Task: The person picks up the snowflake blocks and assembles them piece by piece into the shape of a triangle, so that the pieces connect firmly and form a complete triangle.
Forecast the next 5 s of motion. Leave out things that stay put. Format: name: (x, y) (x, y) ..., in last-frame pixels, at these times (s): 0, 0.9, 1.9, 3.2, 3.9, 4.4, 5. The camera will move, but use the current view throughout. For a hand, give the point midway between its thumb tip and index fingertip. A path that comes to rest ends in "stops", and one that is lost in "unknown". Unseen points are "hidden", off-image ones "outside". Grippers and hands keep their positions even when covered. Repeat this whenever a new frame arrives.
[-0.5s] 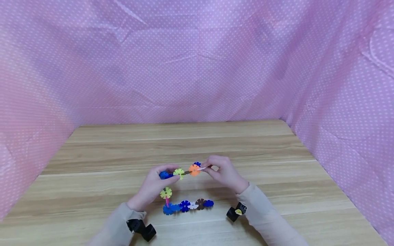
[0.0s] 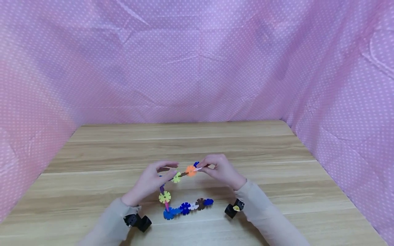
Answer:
multicolored snowflake block chain: (165, 197) (161, 205) (166, 199) (184, 199) (198, 210) (196, 212) (194, 212)
dark blue snowflake block: (197, 165) (197, 165) (198, 168) (211, 158) (205, 161) (201, 164) (200, 165)
left hand: (177, 171) (175, 171) (166, 164) (178, 163) (193, 173) stops
right hand: (196, 172) (196, 161) (193, 168) (204, 160) (201, 161) (197, 164) (198, 165)

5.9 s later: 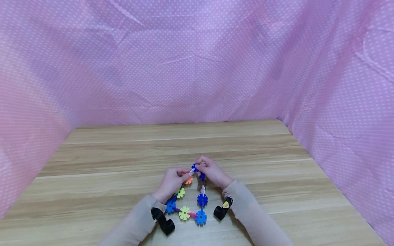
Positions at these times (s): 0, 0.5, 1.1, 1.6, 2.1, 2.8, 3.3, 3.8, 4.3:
multicolored snowflake block chain: (185, 214) (188, 210) (185, 209) (186, 209) (187, 208) (188, 208) (188, 209) stops
dark blue snowflake block: (195, 168) (190, 166) (183, 166) (185, 167) stops
left hand: (190, 175) (187, 176) (176, 164) (182, 167) stops
right hand: (193, 167) (194, 169) (194, 173) (190, 174) stops

